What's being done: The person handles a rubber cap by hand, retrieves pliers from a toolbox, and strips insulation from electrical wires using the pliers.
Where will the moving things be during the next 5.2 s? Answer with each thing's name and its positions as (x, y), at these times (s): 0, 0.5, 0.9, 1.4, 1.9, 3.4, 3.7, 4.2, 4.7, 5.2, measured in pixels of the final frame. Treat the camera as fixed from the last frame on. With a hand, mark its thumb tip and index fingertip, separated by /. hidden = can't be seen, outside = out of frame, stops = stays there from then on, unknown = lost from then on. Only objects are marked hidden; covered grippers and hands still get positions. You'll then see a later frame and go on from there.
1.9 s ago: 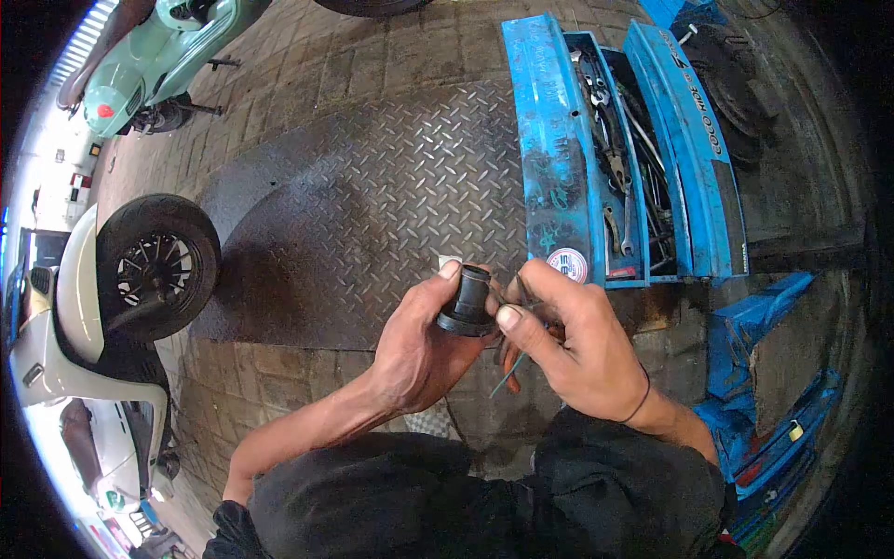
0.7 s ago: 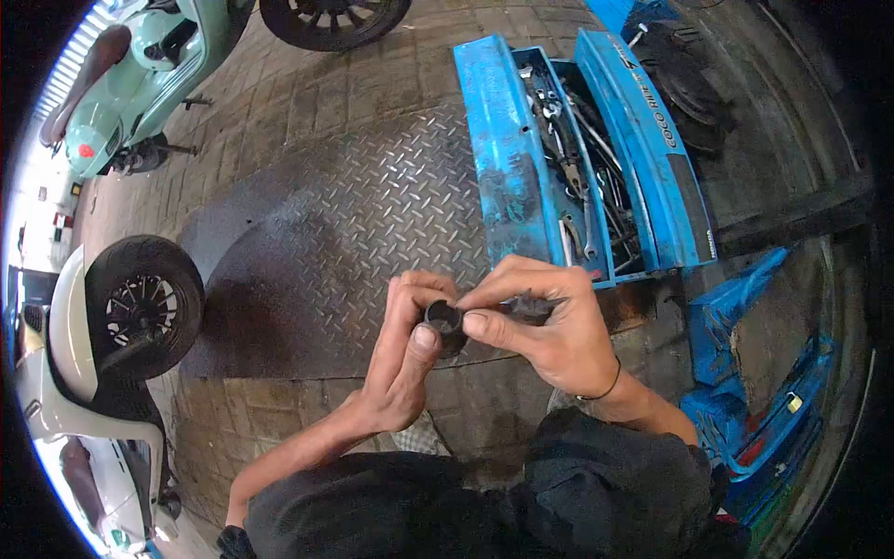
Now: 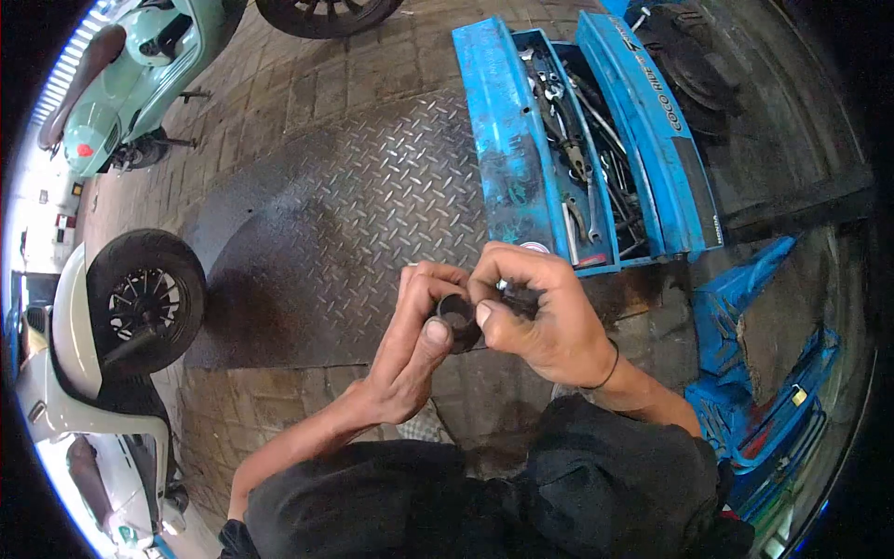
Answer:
black rubber cap: (457, 320) (459, 311) (460, 305) (429, 292) (446, 302) (461, 304) (469, 311) (475, 323) (440, 307) (435, 302)
orange-handled pliers: (518, 298) (520, 297) (519, 295) (522, 286) (528, 294) (543, 293) (547, 298) (544, 306) (543, 292) (502, 319)
left hand: (444, 324)/(467, 306) (438, 303)/(474, 295) (441, 294)/(472, 288) (400, 270)/(445, 271) (404, 277)/(450, 273) (421, 317)/(455, 271) (473, 369)/(453, 275) (473, 378)/(456, 290) (462, 361)/(428, 272) (471, 350)/(426, 291)
right hand: (476, 318)/(486, 306) (477, 311)/(489, 300) (475, 302)/(490, 295) (491, 301)/(507, 299) (463, 299)/(474, 273) (502, 310)/(507, 271) (490, 334)/(495, 283) (493, 344)/(508, 303) (513, 314)/(512, 274) (475, 312)/(482, 277)

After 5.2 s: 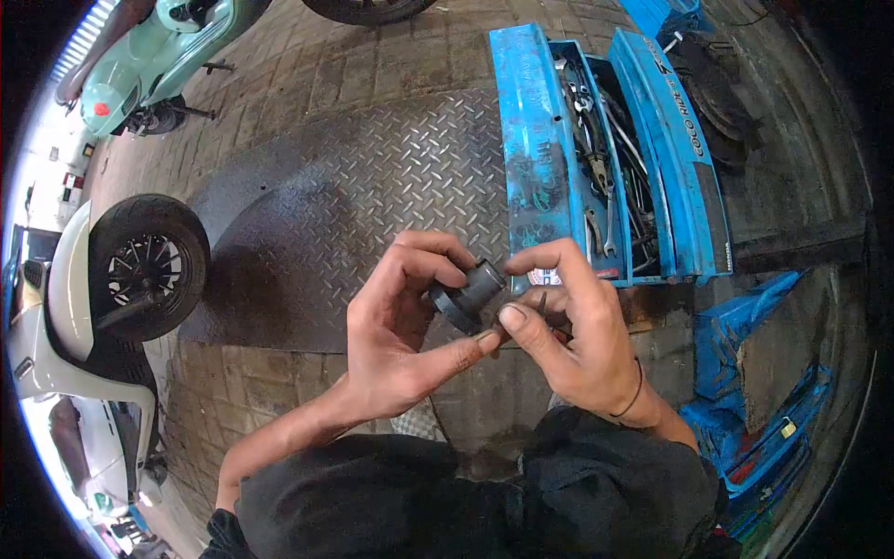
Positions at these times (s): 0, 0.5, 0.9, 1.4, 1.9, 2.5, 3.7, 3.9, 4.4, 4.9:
black rubber cap: (468, 295) (477, 288) (477, 285) (473, 288) (473, 291) (475, 292) (484, 300) stops
orange-handled pliers: (531, 319) (516, 326) (510, 329) (507, 352) (508, 362) (509, 366) (507, 366) (512, 367) (515, 372) (517, 376)
thin green wire: hidden (519, 352) (524, 347) (515, 367) (524, 373) (531, 377) (528, 376) (536, 378) (539, 386) (542, 389)
left hand: (497, 347)/(460, 283) (486, 324)/(467, 276) (492, 331)/(468, 284) (485, 329)/(463, 284) (482, 325)/(463, 283) (481, 323)/(462, 280) (495, 341)/(478, 293) (497, 350)/(475, 289) (498, 351)/(476, 308) (495, 350)/(469, 284)
right hand: (505, 309)/(514, 276) (509, 308)/(517, 278) (507, 302)/(514, 277) (505, 305)/(514, 282) (506, 302)/(513, 285) (508, 299)/(514, 288) (506, 300)/(512, 289) (511, 312)/(512, 289) (511, 319)/(513, 295) (513, 318)/(514, 297)

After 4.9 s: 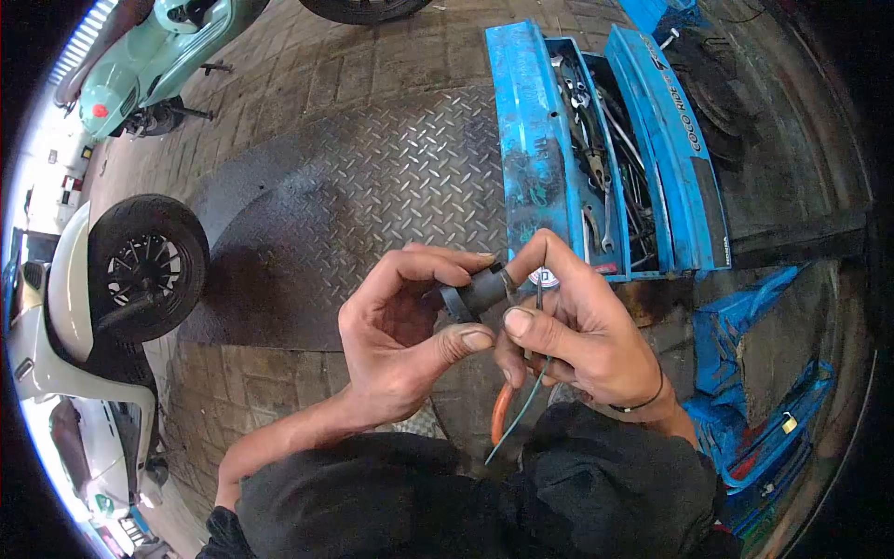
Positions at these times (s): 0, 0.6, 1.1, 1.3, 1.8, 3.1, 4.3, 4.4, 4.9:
black rubber cap: (478, 295) (479, 293) (473, 290) (473, 291) (476, 290) (477, 295) (473, 270) stops
orange-handled pliers: (514, 368) (516, 370) (514, 371) (515, 372) (515, 370) (518, 370) (504, 325) (503, 321) (547, 304)
left hand: (492, 342)/(465, 276) (490, 345)/(464, 284) (462, 321)/(453, 265) (446, 301)/(460, 266) (438, 288)/(464, 265) (445, 281)/(478, 266) (487, 293)/(469, 266) (485, 290)/(464, 263) (491, 309)/(459, 252)
right hand: (509, 308)/(511, 289) (510, 309)/(511, 289) (511, 314)/(506, 289) (512, 312)/(507, 291) (513, 311)/(507, 292) (514, 315)/(508, 296) (496, 292)/(502, 269) (494, 289)/(501, 265) (527, 291)/(533, 293)

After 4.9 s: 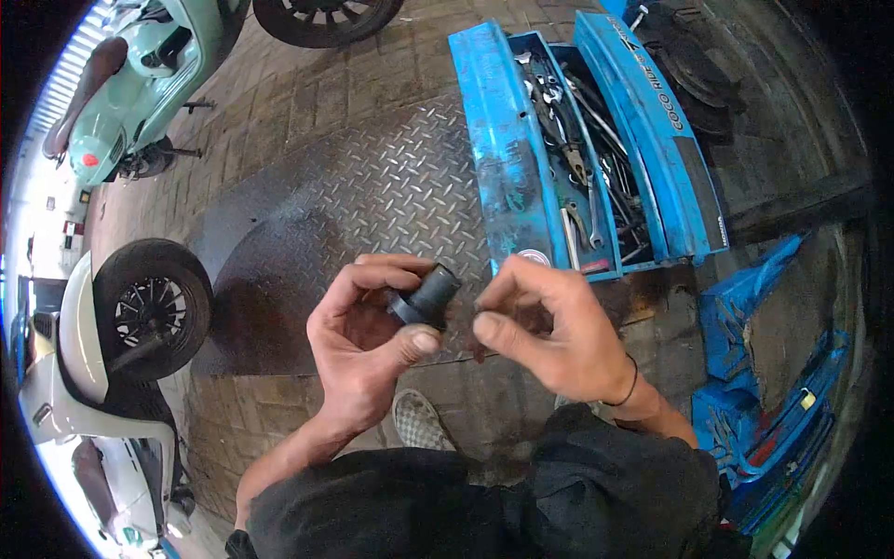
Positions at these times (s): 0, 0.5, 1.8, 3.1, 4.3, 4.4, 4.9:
black rubber cap: (427, 298) (432, 306) (421, 318) (448, 311) (442, 332) (440, 334) (421, 329)
orange-handled pliers: (511, 321) (496, 340) (542, 307) hidden hidden (502, 274) (505, 319)
left hand: (439, 337)/(413, 279) (439, 342)/(411, 286) (393, 320)/(420, 293) (449, 316)/(434, 305) (453, 358)/(432, 327) (459, 362)/(441, 321) (422, 331)/(424, 311)
right hand: (488, 311)/(496, 311) (478, 323)/(491, 309) (492, 315)/(497, 293) (469, 309)/(489, 292) (459, 338)/(483, 318) (453, 334)/(488, 314) (473, 324)/(469, 302)

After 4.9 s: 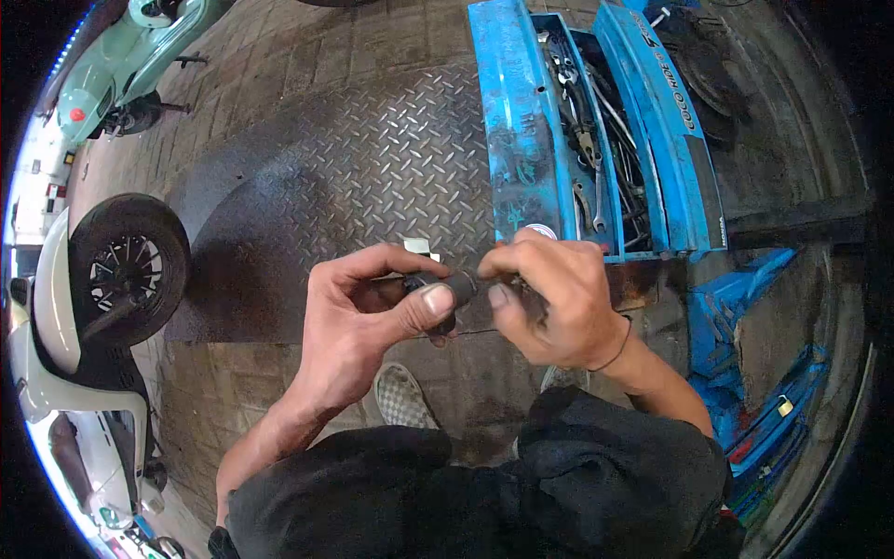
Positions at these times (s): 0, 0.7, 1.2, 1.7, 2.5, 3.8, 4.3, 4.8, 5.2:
black rubber cap: (443, 295) (445, 286) (434, 305) (454, 314) (456, 309) (471, 313) stops
orange-handled pliers: (531, 291) (518, 245) (596, 241) (568, 313) (573, 296) (565, 309) stops
left hand: (447, 297)/(445, 275) (476, 318)/(448, 276) (447, 325)/(440, 293) (416, 285)/(455, 288) (443, 336)/(456, 281) (478, 304)/(512, 294) (446, 312)/(503, 284) (478, 294)/(515, 292) (481, 292)/(516, 292)
right hand: (494, 294)/(494, 269) (487, 286)/(502, 272) (556, 248)/(578, 240) (485, 341)/(497, 277) (518, 311)/(524, 291) (490, 312)/(490, 290) (489, 306)/(492, 285) stops

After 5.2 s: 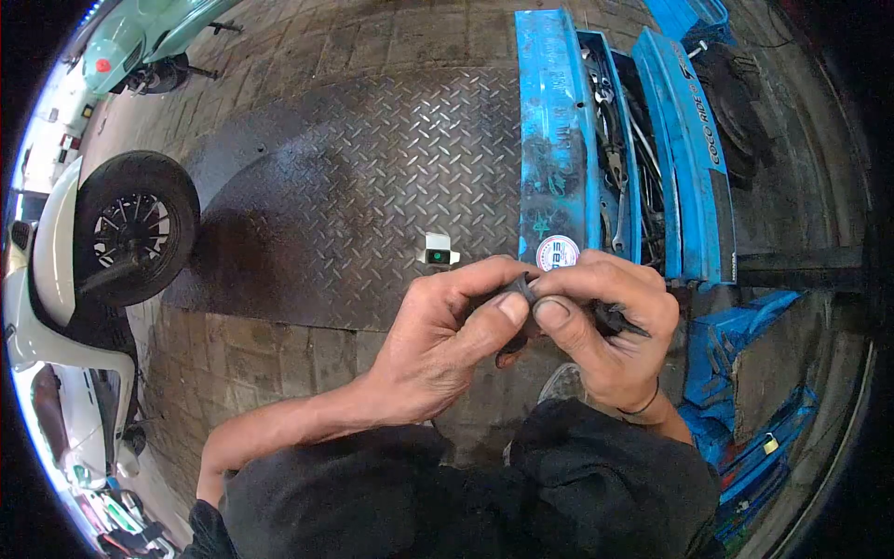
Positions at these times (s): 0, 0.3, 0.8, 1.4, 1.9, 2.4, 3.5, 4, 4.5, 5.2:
black rubber cap: (514, 310) (510, 310) (503, 318) (515, 314) (506, 317) (516, 309) (518, 307) (514, 308) (507, 310) (530, 273)
left hand: (527, 293)/(555, 297) (523, 292)/(550, 294) (484, 291)/(536, 286) (520, 295)/(551, 284) (498, 291)/(540, 291) (520, 304)/(554, 287) (520, 293)/(558, 277) (514, 298)/(551, 279) (502, 298)/(544, 281) (512, 287)/(515, 254)
right hand: (534, 307)/(540, 284) (533, 308)/(539, 288) (533, 306)/(538, 286) (537, 310)/(539, 292) (529, 317)/(532, 299) (539, 305)/(540, 294) (540, 303)/(541, 292) (533, 310)/(536, 292) (527, 314)/(534, 297) (539, 276)/(553, 267)

